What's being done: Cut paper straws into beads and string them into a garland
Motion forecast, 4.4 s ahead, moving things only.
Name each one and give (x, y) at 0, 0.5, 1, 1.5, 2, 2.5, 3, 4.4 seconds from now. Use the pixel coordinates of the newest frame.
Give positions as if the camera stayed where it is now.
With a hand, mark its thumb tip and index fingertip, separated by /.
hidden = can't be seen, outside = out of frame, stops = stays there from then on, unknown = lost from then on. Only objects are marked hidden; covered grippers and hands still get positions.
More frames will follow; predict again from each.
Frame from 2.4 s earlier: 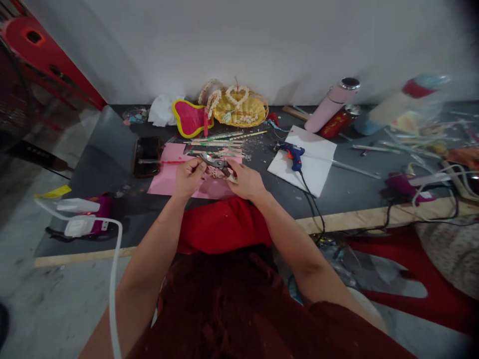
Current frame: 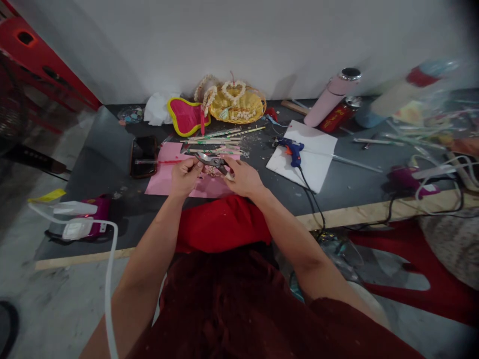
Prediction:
metal cutting pliers with red and black handles: (218, 163) (218, 163) (227, 157) (224, 159) (239, 159) stops
short patterned paper straw: (198, 163) (194, 164) (188, 158) (193, 162) hidden hidden hidden hidden
left hand: (202, 163)/(204, 170) (201, 163)/(200, 171) (194, 157)/(196, 157) (196, 162)/(199, 159) (202, 164)/(204, 159) (207, 169)/(210, 165) (210, 172)/(211, 168) (214, 174)/(214, 184)
right hand: (222, 175)/(223, 157) (225, 176)/(224, 153) (231, 165)/(239, 150) (233, 163)/(229, 159) (219, 165)/(215, 166) (209, 163)/(212, 173) (214, 171)/(213, 173) (215, 165)/(217, 172)

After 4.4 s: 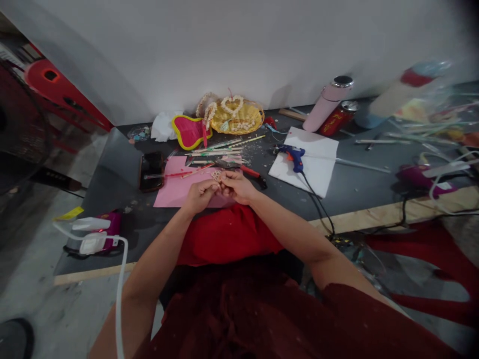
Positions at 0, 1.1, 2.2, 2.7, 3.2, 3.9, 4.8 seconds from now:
left hand: (219, 185)/(219, 194) (217, 180)/(219, 184) (217, 183)/(219, 190) (215, 180)/(218, 187) stops

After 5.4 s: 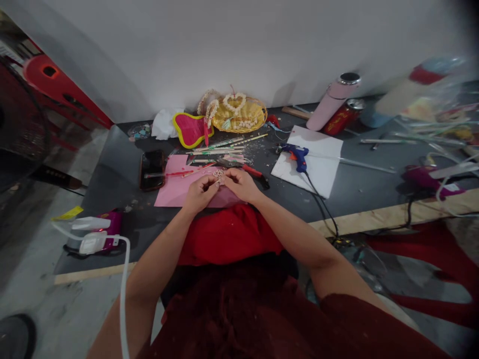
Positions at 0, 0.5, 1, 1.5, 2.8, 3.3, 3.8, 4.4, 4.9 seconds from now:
metal cutting pliers with red and black handles: (245, 169) (245, 169) (245, 169) (235, 167) (242, 159) (226, 173) (221, 171) stops
left hand: (219, 184)/(219, 185) (218, 184)/(220, 185) (216, 181)/(217, 184) (208, 174)/(209, 177) (204, 170)/(205, 172) (199, 168)/(200, 170) (203, 171)/(205, 176) (204, 174)/(207, 179) (205, 175)/(208, 180)
right hand: (222, 178)/(223, 182) (223, 179)/(225, 183) (223, 176)/(222, 180) (237, 166)/(232, 164) (240, 170)/(238, 161) (235, 185)/(228, 180) (236, 186)/(227, 176) (233, 186)/(226, 177) (230, 184)/(225, 166)

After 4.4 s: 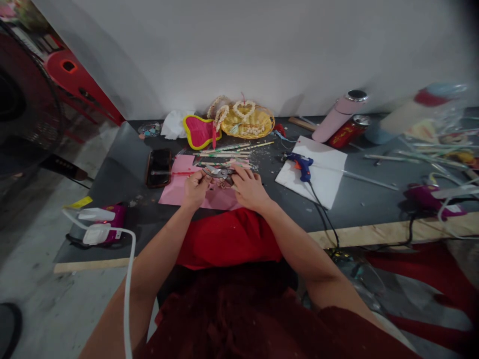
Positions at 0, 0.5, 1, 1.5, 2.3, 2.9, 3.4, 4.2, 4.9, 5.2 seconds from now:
right hand: (238, 190)/(231, 180) (234, 187)/(231, 169) (236, 188)/(232, 170) (237, 188)/(232, 170) (237, 188)/(231, 166) (238, 189)/(231, 170) (237, 188)/(232, 165) (237, 188)/(231, 170) stops

